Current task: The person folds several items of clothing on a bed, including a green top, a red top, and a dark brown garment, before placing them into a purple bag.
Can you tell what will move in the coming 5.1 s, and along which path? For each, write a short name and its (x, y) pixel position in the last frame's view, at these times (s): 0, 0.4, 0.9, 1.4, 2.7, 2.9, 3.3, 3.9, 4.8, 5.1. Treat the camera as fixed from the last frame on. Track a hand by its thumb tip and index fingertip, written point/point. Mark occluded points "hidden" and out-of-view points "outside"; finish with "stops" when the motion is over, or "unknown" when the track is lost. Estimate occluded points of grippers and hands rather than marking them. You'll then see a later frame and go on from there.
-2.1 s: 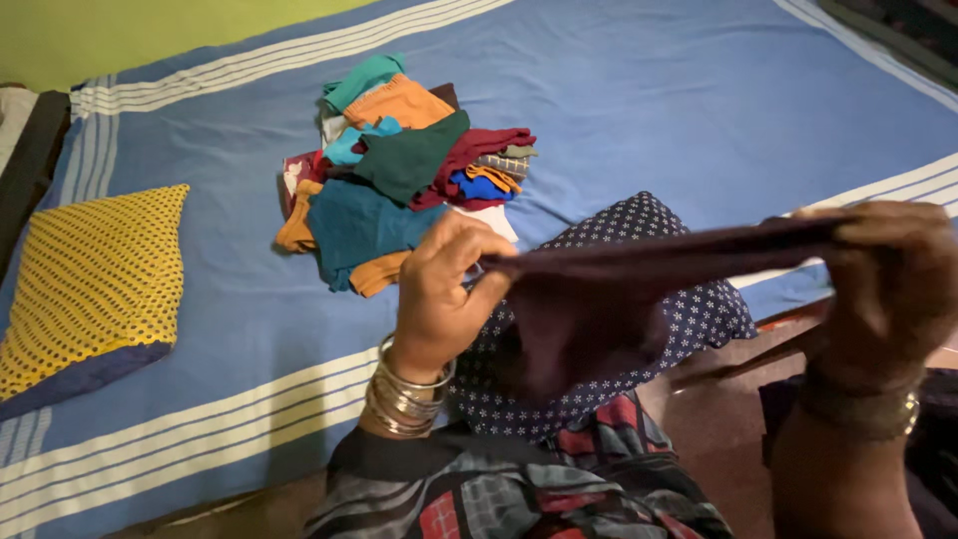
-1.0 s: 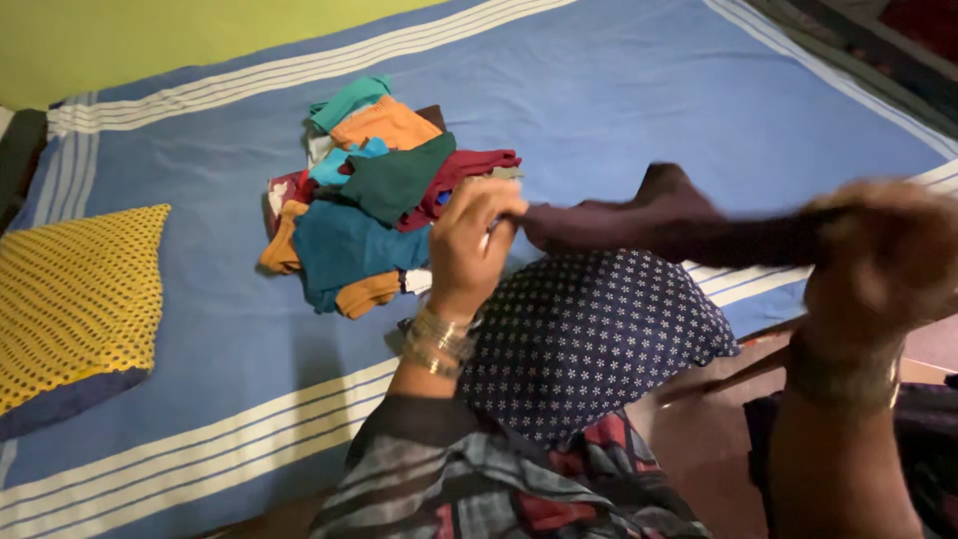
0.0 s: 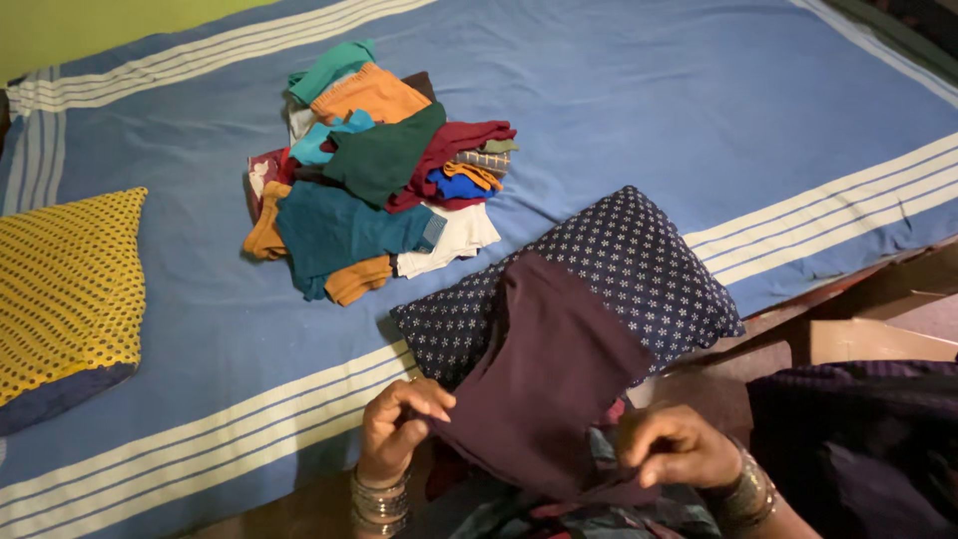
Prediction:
dark brown garment: (546, 382) (544, 459) (683, 275) (556, 325) (558, 327) (557, 320) (548, 346) (541, 343) (562, 377) (571, 395)
left hand: (424, 423)/(428, 410) (455, 465)/(449, 460) (542, 227)/(538, 214) (445, 360)/(436, 347) (502, 407)/(509, 399) (488, 339)/(497, 328) (497, 306)/(477, 286) (477, 380)/(455, 313) (446, 381)/(445, 342) (437, 391)/(444, 367)
right hand: (642, 483)/(635, 466) (717, 455)/(714, 447) (844, 337)/(872, 338) (530, 449)/(523, 435) (559, 392)/(544, 373) (577, 380)/(561, 366) (598, 364)/(582, 357) (606, 344)/(585, 339) (656, 347)/(644, 350) (660, 332)/(641, 324)

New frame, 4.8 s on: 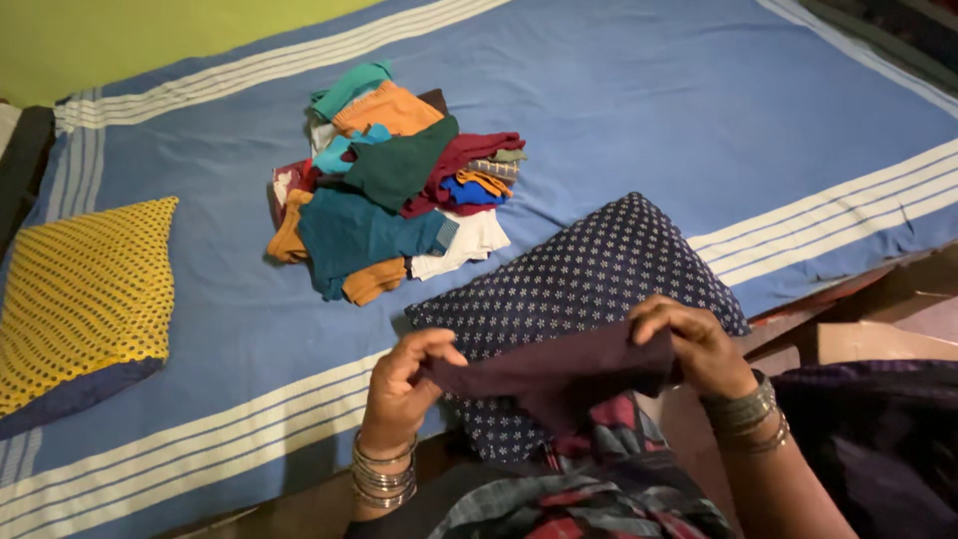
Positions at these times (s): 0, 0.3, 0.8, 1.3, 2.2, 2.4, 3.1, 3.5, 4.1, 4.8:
dark brown garment: (561, 371) (570, 389) (650, 294) (548, 316) (539, 310) (546, 309) (550, 307) (552, 307) (562, 306) (538, 319)
left hand: (450, 374)/(449, 337) (441, 382)/(448, 359) (543, 397)/(551, 369) (457, 422)/(454, 401) (454, 330)/(470, 321) (470, 334)/(481, 319) (575, 354)/(575, 351) (582, 358)/(581, 352) (563, 348)/(561, 334) (419, 346)/(409, 330)
right hand: (653, 344)/(642, 346) (658, 330)/(639, 322) (684, 191)/(666, 173) (591, 270)/(592, 252) (602, 314)/(601, 289) (603, 314)/(601, 290) (605, 317)/(603, 291) (605, 317)/(604, 291) (598, 335)/(601, 315) (580, 318)/(582, 304)

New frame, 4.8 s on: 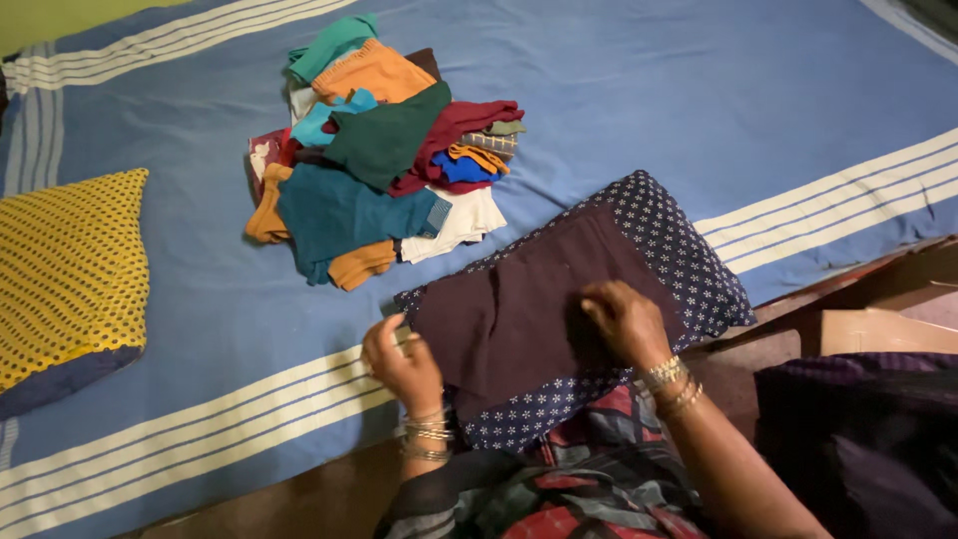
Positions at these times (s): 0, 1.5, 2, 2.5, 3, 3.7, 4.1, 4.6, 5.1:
left hand: (414, 335)/(403, 320) (539, 326)/(527, 312) (552, 320)/(543, 319) (556, 327)/(544, 325) (556, 329)/(546, 326) (554, 329)/(546, 328) (548, 321)/(539, 323) (550, 325)/(541, 325) (552, 328)/(544, 329)
right hand: (584, 305)/(586, 291) (567, 326)/(569, 317) (570, 316)/(569, 305) (567, 317)/(566, 309) (569, 317)/(564, 313) (570, 316)/(566, 316) (568, 325)/(565, 320) (564, 315)/(557, 305) (558, 324)/(559, 319)

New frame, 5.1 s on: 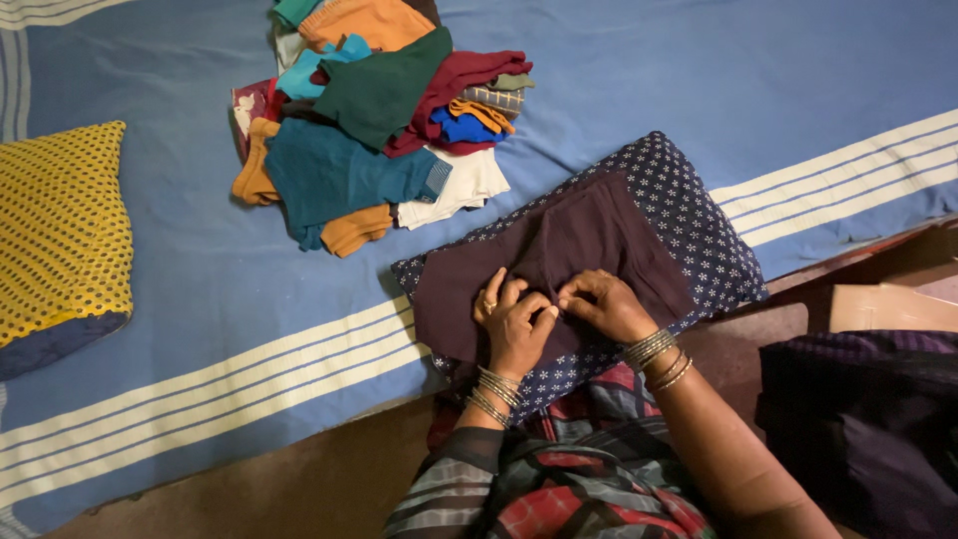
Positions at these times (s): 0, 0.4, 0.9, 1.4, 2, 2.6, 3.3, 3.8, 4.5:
left hand: (557, 309)/(548, 309) (557, 309)/(549, 307) (553, 304)/(546, 293) (549, 303)/(538, 278) (551, 304)/(541, 284) (551, 307)/(543, 287) (524, 312)/(522, 289) (467, 299)/(473, 284) (439, 315)/(423, 315)
right hand: (563, 303)/(565, 298) (566, 304)/(567, 299) (585, 284)/(583, 289) (592, 274)/(584, 264) (587, 271)/(587, 273) (610, 247)/(611, 234) (534, 343)/(531, 314) (659, 286)/(658, 271) (650, 290)/(651, 274)

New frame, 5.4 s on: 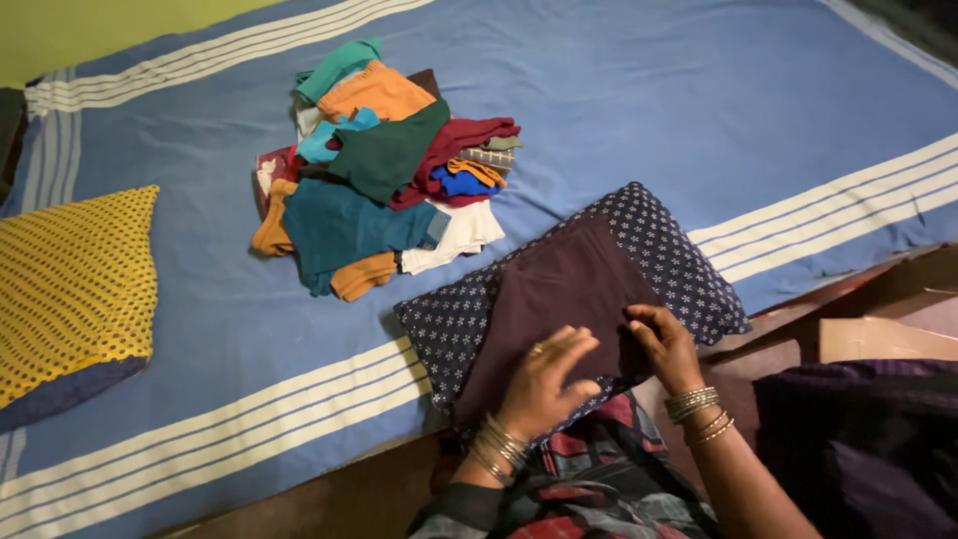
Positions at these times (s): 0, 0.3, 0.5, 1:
left hand: (596, 384)/(589, 339) (529, 348)/(517, 306) (528, 347)/(513, 307) (526, 349)/(496, 307)
right hand: (635, 326)/(634, 310) (600, 323)/(606, 300) (501, 370)/(499, 324) (576, 290)/(595, 250)

